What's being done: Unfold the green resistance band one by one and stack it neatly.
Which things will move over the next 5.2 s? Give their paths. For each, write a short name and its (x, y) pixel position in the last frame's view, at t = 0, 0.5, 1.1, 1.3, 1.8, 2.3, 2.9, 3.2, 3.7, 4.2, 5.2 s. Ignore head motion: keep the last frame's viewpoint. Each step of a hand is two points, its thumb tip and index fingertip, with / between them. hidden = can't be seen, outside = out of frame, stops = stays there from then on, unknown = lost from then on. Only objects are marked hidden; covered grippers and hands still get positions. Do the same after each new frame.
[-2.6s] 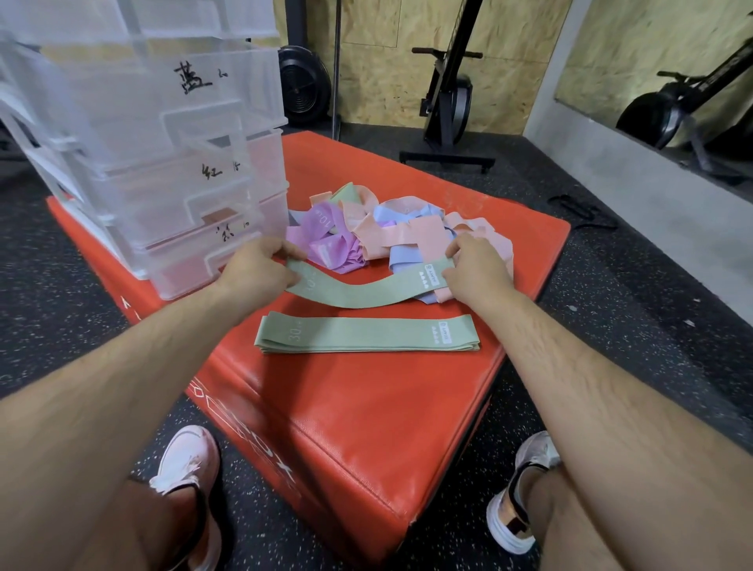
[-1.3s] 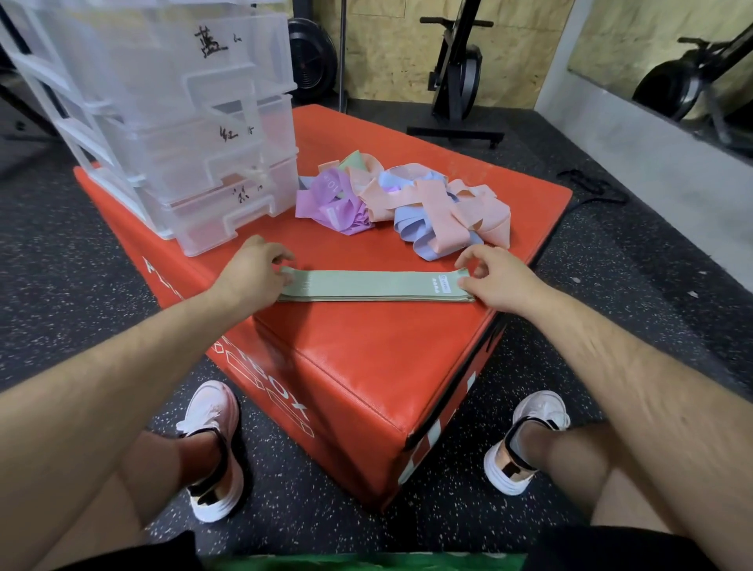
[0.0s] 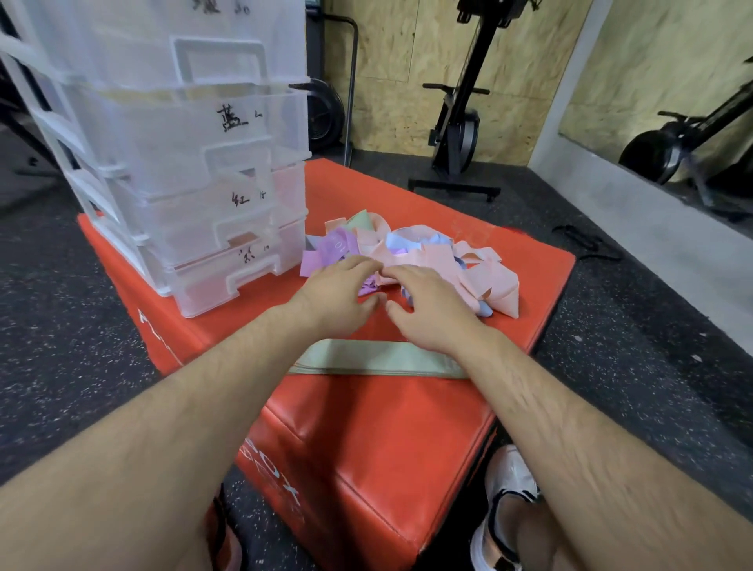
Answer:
green resistance band: (360, 221) (352, 217) (359, 184) (375, 121) (384, 267) (376, 283) (363, 296) (352, 267) (360, 284) (379, 336) (381, 355)
left hand: (379, 294)/(380, 267) (357, 250)/(350, 227) (351, 226)/(345, 216) (354, 212)/(346, 192) (358, 243)/(359, 226) (353, 239)/(364, 234) (351, 247)/(344, 243) (322, 224)/(314, 228) (273, 237)/(268, 240) (299, 321)/(287, 318) (309, 348)/(308, 349)
right hand: (387, 300)/(383, 271) (368, 218)/(357, 204) (384, 157)/(377, 156) (405, 105)/(397, 102) (402, 239)/(400, 229) (387, 244)/(379, 237) (350, 259)/(358, 265) (357, 285)/(366, 280) (439, 318)/(438, 302) (472, 336)/(472, 325) (455, 355)/(455, 361)

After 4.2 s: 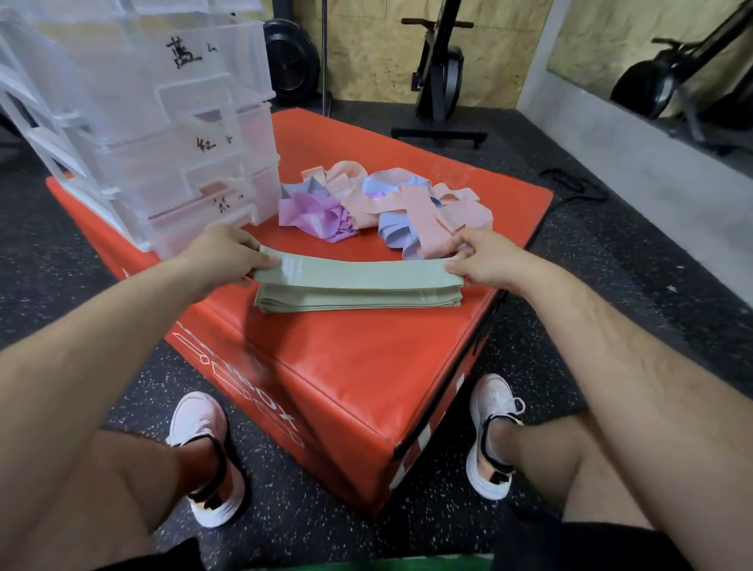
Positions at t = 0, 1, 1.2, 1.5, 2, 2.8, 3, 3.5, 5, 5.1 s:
green resistance band: (358, 273) (361, 291) (369, 291) stops
green resistance band: hidden hidden hidden hidden hidden (464, 223) (463, 232) (487, 182) (388, 201) (391, 202)
left hand: (278, 262)/(267, 261) (291, 289)/(290, 290) (309, 267)/(305, 269) (358, 252)/(360, 239) (402, 216)/(397, 193) (434, 246)/(437, 217) (418, 248)/(433, 226) (399, 197)/(407, 200) (367, 157)/(370, 175) (362, 166)/(367, 184)
right hand: (446, 267)/(446, 257) (430, 287)/(430, 292) (419, 261)/(426, 275) (406, 242)/(401, 240) (449, 208)/(440, 205) (459, 206)/(445, 188) (461, 238)/(453, 231) (532, 177)/(519, 165) (385, 193)/(387, 192) (393, 193)/(389, 188)

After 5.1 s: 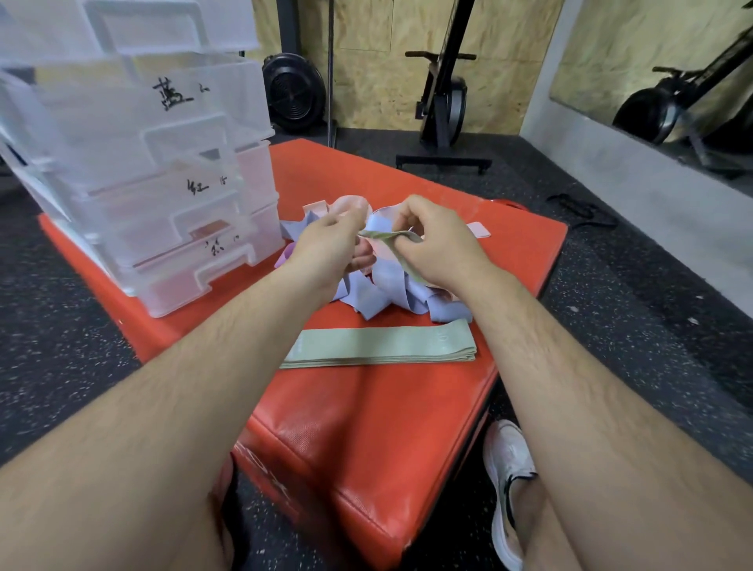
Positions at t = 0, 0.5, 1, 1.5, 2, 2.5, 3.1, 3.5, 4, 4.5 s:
green resistance band: (398, 252) (400, 272) (415, 266) (393, 285) (372, 299) (361, 344) (360, 345) hidden hidden hidden
tangled pile of pink, blue and purple bands: (376, 273) (376, 273) (376, 273) (376, 273) (376, 273) (376, 273) (376, 273) (376, 273) (377, 235) (379, 226)
left hand: (366, 210)/(371, 229) (385, 253)/(384, 235) (366, 239)/(362, 240) (316, 250)/(315, 250) (280, 281)/(267, 268) (272, 332)/(263, 323) (310, 334)/(313, 317) (349, 364)/(361, 325) (347, 280)/(333, 234) (357, 220)/(349, 202)
right hand: (399, 239)/(396, 233) (396, 256)/(384, 247) (430, 272)/(433, 265) (486, 317)/(483, 314) (479, 295)/(474, 279) (461, 334)/(456, 328) (414, 323)/(412, 322) (374, 363)/(369, 325) (367, 312)/(368, 253) (405, 230)/(393, 222)

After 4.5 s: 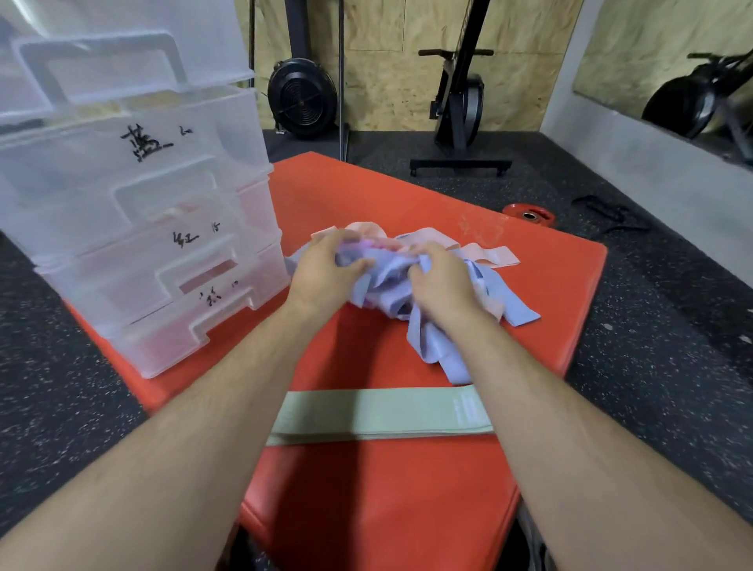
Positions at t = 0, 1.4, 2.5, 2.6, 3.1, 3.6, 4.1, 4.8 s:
stack of green resistance bands: (376, 414) (382, 406) (426, 423) (419, 426) (388, 425) (378, 412) (370, 407) (361, 410)
tangled pile of pink, blue and purple bands: (394, 277) (398, 300) stops
left hand: (368, 261)/(359, 240) (451, 453)/(439, 421) (419, 328)/(437, 360) (416, 320)/(437, 355) (410, 366)/(410, 355) (390, 370)/(378, 354) (366, 376)/(362, 365) (327, 377)/(350, 376)
right hand: (424, 269)/(409, 259) (486, 408)/(500, 405) (444, 376)/(485, 378) (423, 373)/(466, 380) (380, 408)/(436, 398) (402, 444)/(407, 368) (421, 429)/(416, 399) (414, 437)/(389, 381)

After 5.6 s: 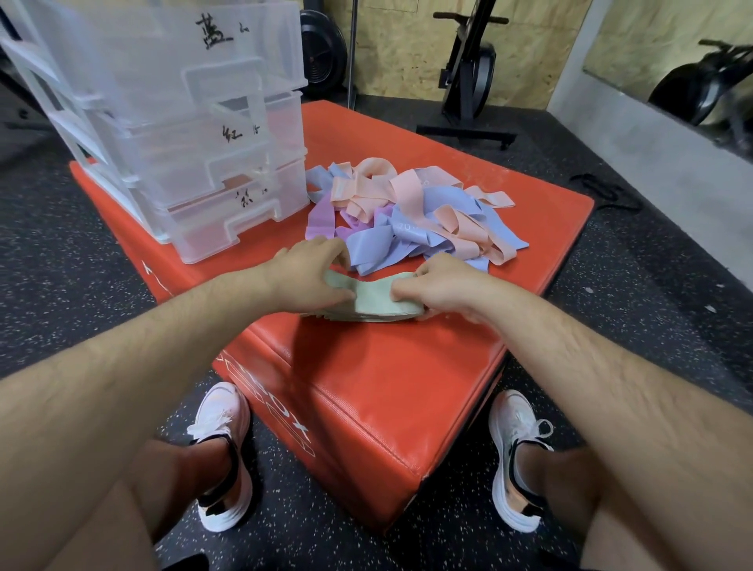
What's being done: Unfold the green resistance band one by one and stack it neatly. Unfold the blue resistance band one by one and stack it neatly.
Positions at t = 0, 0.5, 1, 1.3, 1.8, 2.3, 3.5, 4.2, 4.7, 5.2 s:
stack of green resistance bands: (371, 297) (297, 247) (190, 241) (186, 234) (193, 233) (238, 231) stops
blue resistance band: hidden hidden hidden hidden hidden hidden (459, 173) (422, 183) (414, 189) (397, 208)
left hand: (354, 293)/(344, 268) (316, 274)/(324, 250) (236, 269)/(218, 240) (229, 260)/(222, 250) (219, 261)/(217, 260) (284, 248)/(295, 226) (435, 179)/(423, 158) (404, 144)/(401, 135) (405, 150)/(381, 107) (394, 170)/(403, 165)
right hand: (396, 293)/(415, 295) (360, 231)/(354, 232) (271, 234)/(281, 214) (265, 229)/(262, 224) (260, 254)/(258, 242) (314, 250)/(309, 220) (490, 156)/(466, 115) (434, 195)/(448, 131) (425, 160)/(452, 87) (408, 186)/(414, 183)

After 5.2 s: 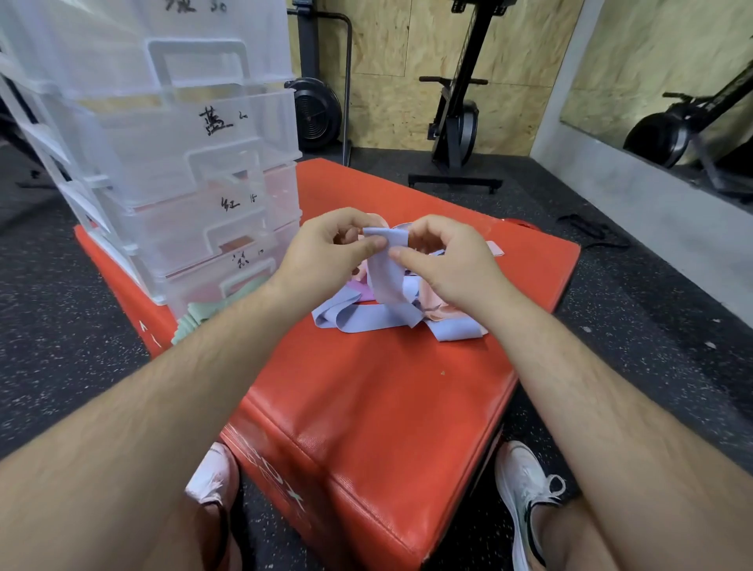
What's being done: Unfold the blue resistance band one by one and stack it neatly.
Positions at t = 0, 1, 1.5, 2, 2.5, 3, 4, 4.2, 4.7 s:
blue resistance band: (387, 273) (342, 276) (354, 277) (375, 364) (380, 377) (382, 382) (371, 370) stops
blue resistance band: (359, 316) (359, 316) (359, 316) (359, 316) (359, 316) (359, 316) (354, 314) (349, 322) (374, 304)
left hand: (383, 239)/(391, 235) (299, 249)/(308, 236) (271, 251)/(276, 235) (281, 328)/(284, 309) (285, 359)/(280, 345) (288, 362)/(285, 358) (348, 312)/(343, 286) (334, 306)/(341, 287) (365, 269)/(358, 240)
right hand: (397, 252)/(403, 249) (392, 294)/(410, 293) (439, 295)/(441, 291) (474, 369)/(468, 346) (473, 369)/(476, 354) (474, 374)/(472, 365) (375, 314)/(363, 309) (373, 313)/(364, 302) (383, 251)/(382, 251)

